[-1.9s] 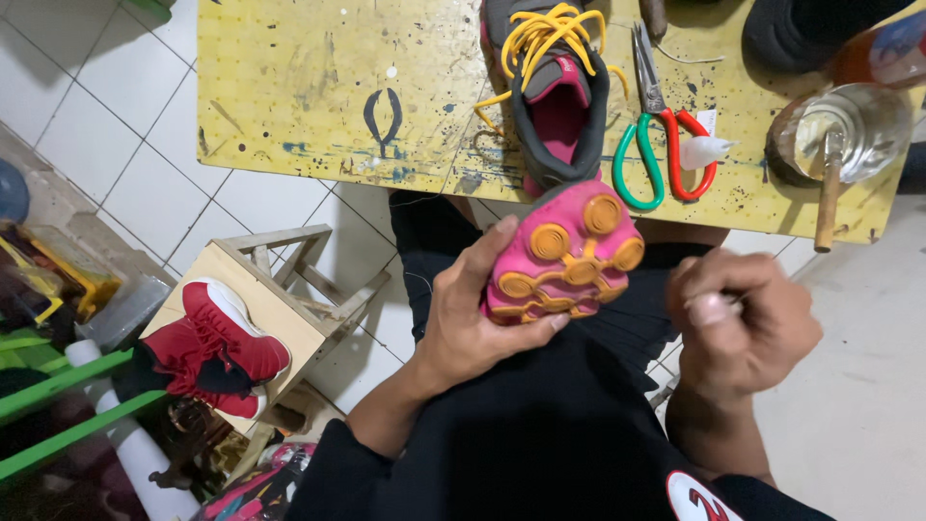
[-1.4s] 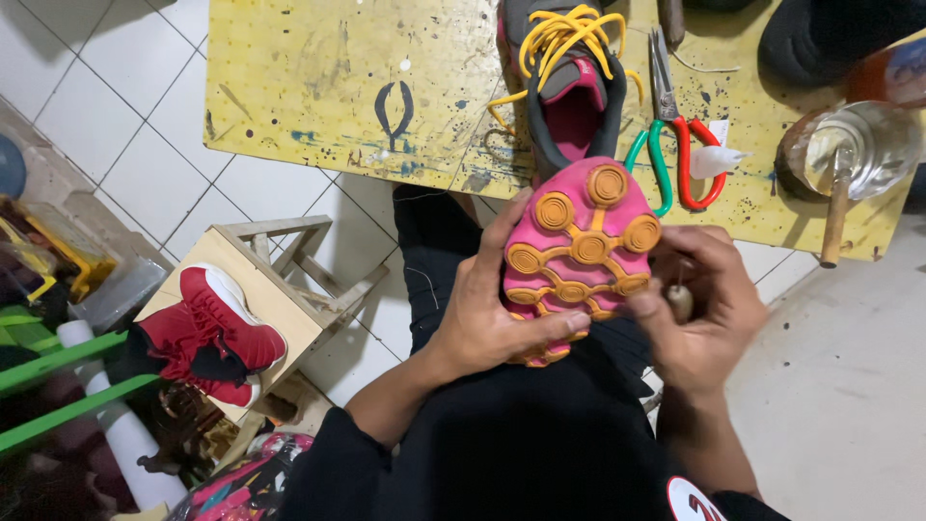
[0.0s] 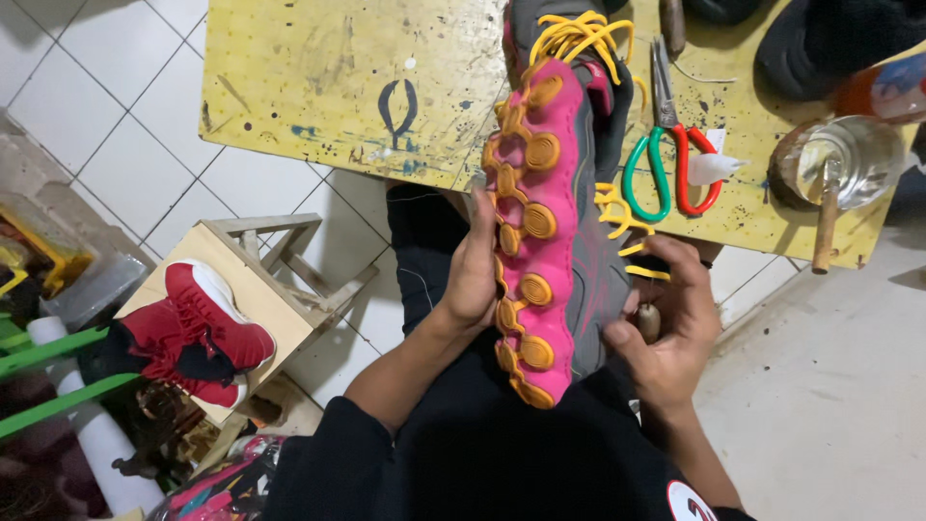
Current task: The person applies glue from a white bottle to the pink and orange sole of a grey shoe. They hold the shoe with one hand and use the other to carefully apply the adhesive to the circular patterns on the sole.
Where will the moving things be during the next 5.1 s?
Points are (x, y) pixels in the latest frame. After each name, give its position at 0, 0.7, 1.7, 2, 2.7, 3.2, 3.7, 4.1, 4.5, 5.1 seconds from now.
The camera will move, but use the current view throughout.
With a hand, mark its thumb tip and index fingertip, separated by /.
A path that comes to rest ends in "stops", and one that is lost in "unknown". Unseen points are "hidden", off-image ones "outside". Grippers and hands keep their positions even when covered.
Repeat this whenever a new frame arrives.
grey shoe with pink and orange sole: (557, 234) (618, 225) (636, 214) (632, 214) (646, 204) (590, 220) (517, 215) (520, 225) (516, 217) (581, 195)
wooden-handled awl: (648, 320) (695, 357) (684, 347) hidden hidden hidden hidden (751, 114) (809, 148) (809, 148)
left hand: (486, 189)/(538, 164) (554, 177)/(571, 137) (568, 273)/(578, 212) (562, 271)/(569, 243) (571, 254)/(575, 209) (518, 247)/(542, 202) (483, 230)/(538, 212) (491, 222)/(566, 236) (503, 234)/(557, 222) (520, 255)/(522, 181)
right hand: (607, 327)/(647, 245) (621, 378)/(685, 307) (598, 349)/(647, 306) (594, 342)/(632, 307) (587, 332)/(626, 300) (618, 399)/(670, 349) (868, 149)/(900, 51) (766, 128)/(742, 85) (807, 120)/(797, 61) (714, 161)/(721, 156)

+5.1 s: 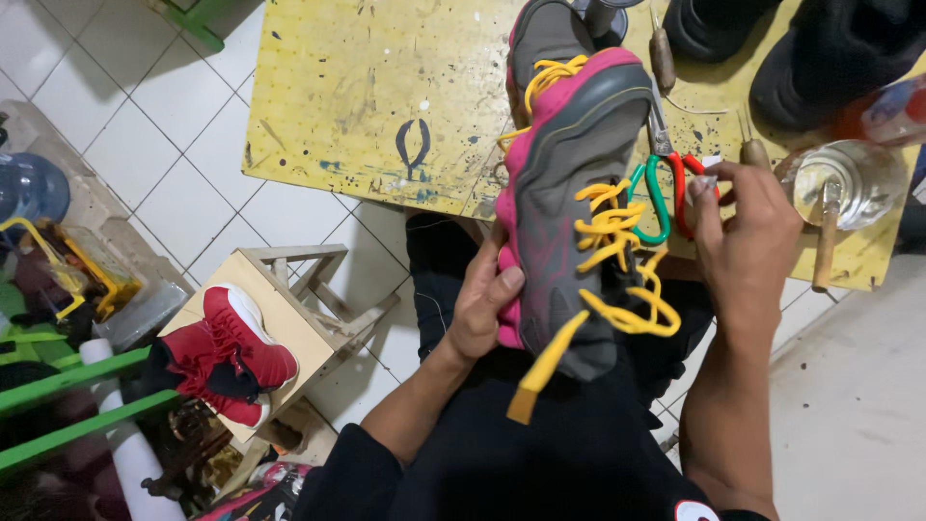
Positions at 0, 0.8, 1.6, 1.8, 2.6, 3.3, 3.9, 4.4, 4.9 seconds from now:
grey shoe with pink and orange sole: (572, 214) (630, 216) (663, 287) (630, 295) (599, 304) (589, 304) (585, 301) (582, 300) (573, 290)
white glue bottle: (705, 188) (748, 266) (778, 336) (739, 327) (818, 326) (807, 304) (808, 292) (801, 289) (827, 302)
left hand: (515, 269)/(519, 203) (591, 310)/(575, 238) (595, 328)/(574, 205) (616, 340)/(620, 209) (586, 354)/(585, 220) (578, 356)/(576, 222) (577, 351)/(567, 221) (575, 353)/(563, 225) (570, 337)/(546, 212)
right hand: (702, 182)/(709, 178) (786, 259)/(753, 241) (669, 346)/(766, 305) (648, 356)/(725, 288) (804, 339)/(820, 295) (771, 290)/(775, 269) (746, 266)/(764, 278) (738, 260)/(759, 279) (811, 325)/(814, 265)

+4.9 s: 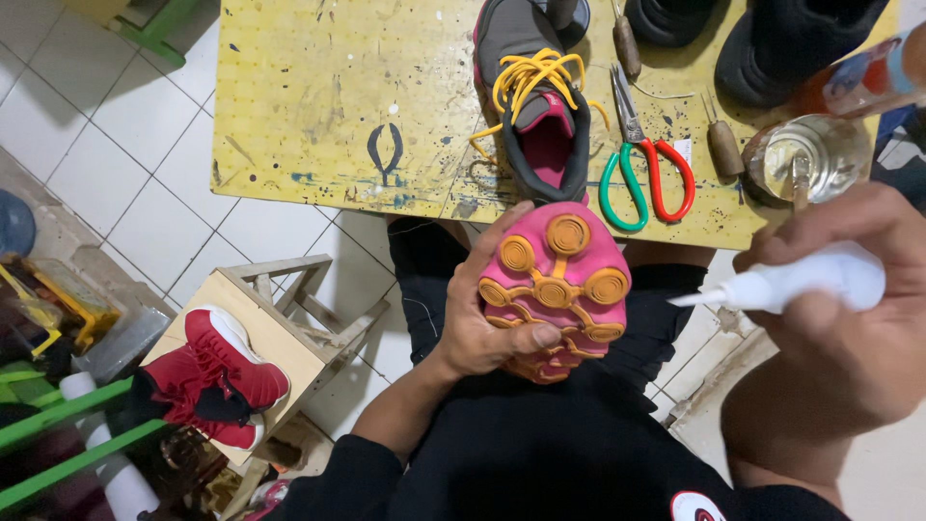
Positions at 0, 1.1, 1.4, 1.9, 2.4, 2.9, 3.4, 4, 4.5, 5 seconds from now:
grey shoe with pink and orange sole: (556, 287) (537, 290) (538, 289) (539, 288) (539, 288) (542, 289) (541, 288) (544, 290) (558, 292) (567, 267)
white glue bottle: (803, 282) (727, 310) (730, 314) (732, 316) (729, 317) (736, 322) (721, 331) (732, 297) (690, 324) (662, 342)
left hand: (555, 334)/(522, 210) (525, 286)/(519, 210) (523, 285)/(520, 215) (523, 283)/(522, 218) (522, 280)/(523, 214) (523, 280)/(529, 219) (523, 277)/(527, 220) (528, 282)/(524, 215) (568, 329)/(526, 199) (588, 366)/(541, 207)
right hand: (790, 305)/(789, 244) (687, 338)/(707, 281) (678, 339)/(714, 284) (678, 340)/(715, 288) (670, 339)/(711, 298) (683, 346)/(718, 307) (661, 348)/(713, 317) (719, 325)/(718, 260) (652, 339)/(675, 284) (617, 349)/(646, 307)

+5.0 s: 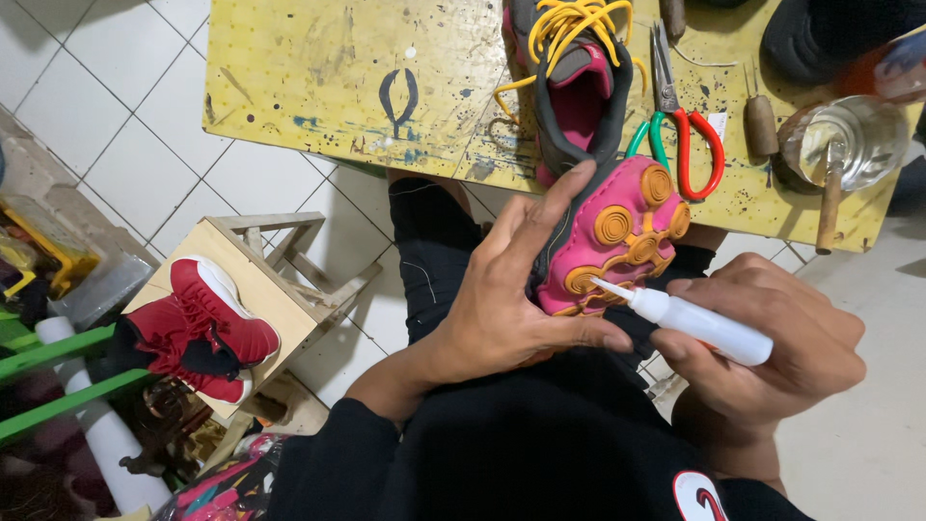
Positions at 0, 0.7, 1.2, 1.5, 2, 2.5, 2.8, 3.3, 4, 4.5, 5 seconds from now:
grey shoe with pink and orange sole: (608, 239) (601, 239) (601, 237) (584, 253) (600, 273) (596, 271) (599, 269) (601, 263) (597, 261) stops
white glue bottle: (702, 326) (692, 319) (714, 325) (728, 319) (719, 312) (720, 314) (722, 321) (726, 321) (743, 318) (688, 320) (682, 316)
left hand: (621, 345)/(584, 170) (616, 340)/(579, 176) (617, 343)/(577, 169) (587, 299)/(539, 139) (601, 337)/(566, 158) (602, 344)/(541, 149) (604, 341)/(541, 146) (605, 334)/(542, 145) (605, 328)/(542, 140) (613, 311)/(547, 130) (613, 314)/(548, 130)
right hand: (654, 329)/(685, 288) (643, 311)/(677, 283) (674, 320)/(699, 291) (719, 352)/(723, 292) (720, 332)/(702, 293) (690, 315)/(705, 281) (683, 317)/(704, 284) (681, 314)/(712, 288) (708, 315)/(722, 283) (648, 317)/(668, 294) (640, 316)/(665, 294)

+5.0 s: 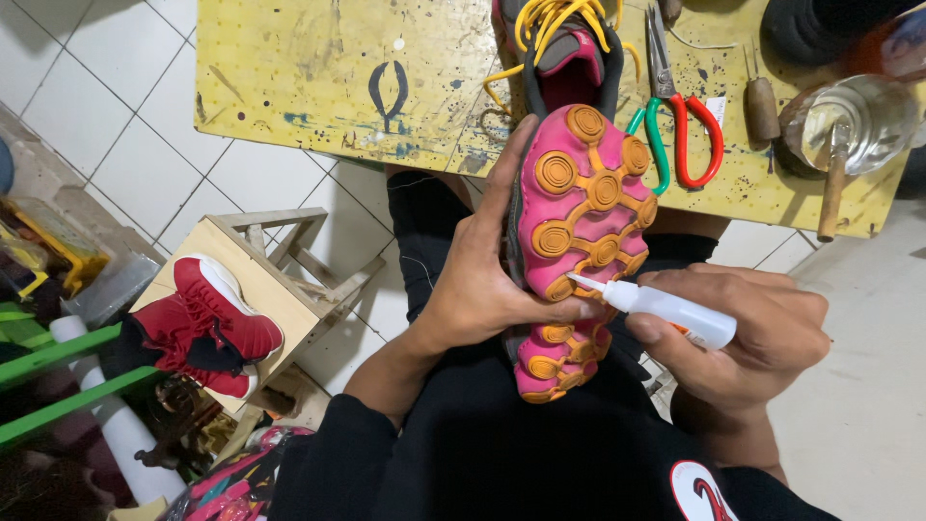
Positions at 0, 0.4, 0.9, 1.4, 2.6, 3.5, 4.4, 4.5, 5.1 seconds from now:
grey shoe with pink and orange sole: (577, 253) (576, 252) (554, 250) (550, 257) (541, 253) (559, 248) (556, 258) stops
white glue bottle: (671, 311) (691, 313) (761, 318) (755, 325) (753, 324) (695, 322) (689, 326) stops
left hand: (600, 310)/(530, 123) (595, 308)/(529, 119) (559, 317)/(521, 157) (555, 330)/(540, 179) (543, 319)/(548, 193) (534, 315)/(511, 139) (520, 275)/(532, 157) (522, 276)/(536, 160) (523, 267)/(538, 162)
right hand: (628, 311)/(654, 288) (648, 313)/(670, 280) (736, 312)/(743, 289) (718, 320)/(738, 286) (716, 318)/(734, 283) (642, 314)/(678, 293) (643, 323)/(672, 296) (641, 321)/(669, 300) (637, 312)/(664, 295)

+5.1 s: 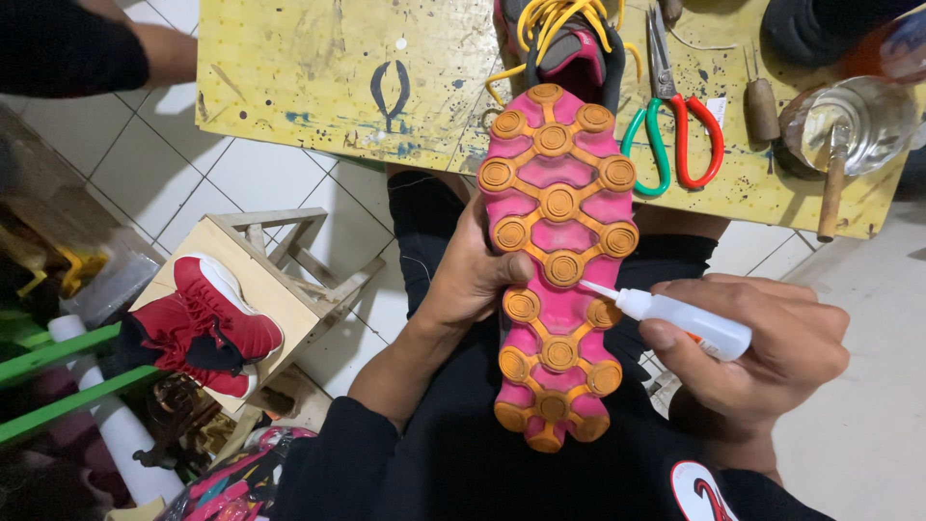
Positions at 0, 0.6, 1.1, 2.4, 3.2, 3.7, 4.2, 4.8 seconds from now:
grey shoe with pink and orange sole: (557, 265) (562, 267) (560, 267) (536, 269) (537, 271) (549, 261) (593, 247) (569, 214)
white glue bottle: (684, 323) (677, 325) (667, 322) (710, 340) (723, 344) (747, 362) (771, 345) (730, 336)
left hand: (525, 266)/(540, 162) (529, 261)/(540, 163) (532, 257)/(537, 162) (484, 228)/(517, 174) (486, 222)/(529, 178) (501, 213)/(542, 173) (559, 275)/(541, 164) (559, 273)/(530, 165)
right hand: (639, 311)/(665, 294) (632, 314)/(658, 294) (623, 314)/(648, 298) (661, 329)/(688, 308) (690, 334)/(699, 307) (711, 362)/(715, 322) (761, 358)/(756, 322) (703, 339)/(718, 303)

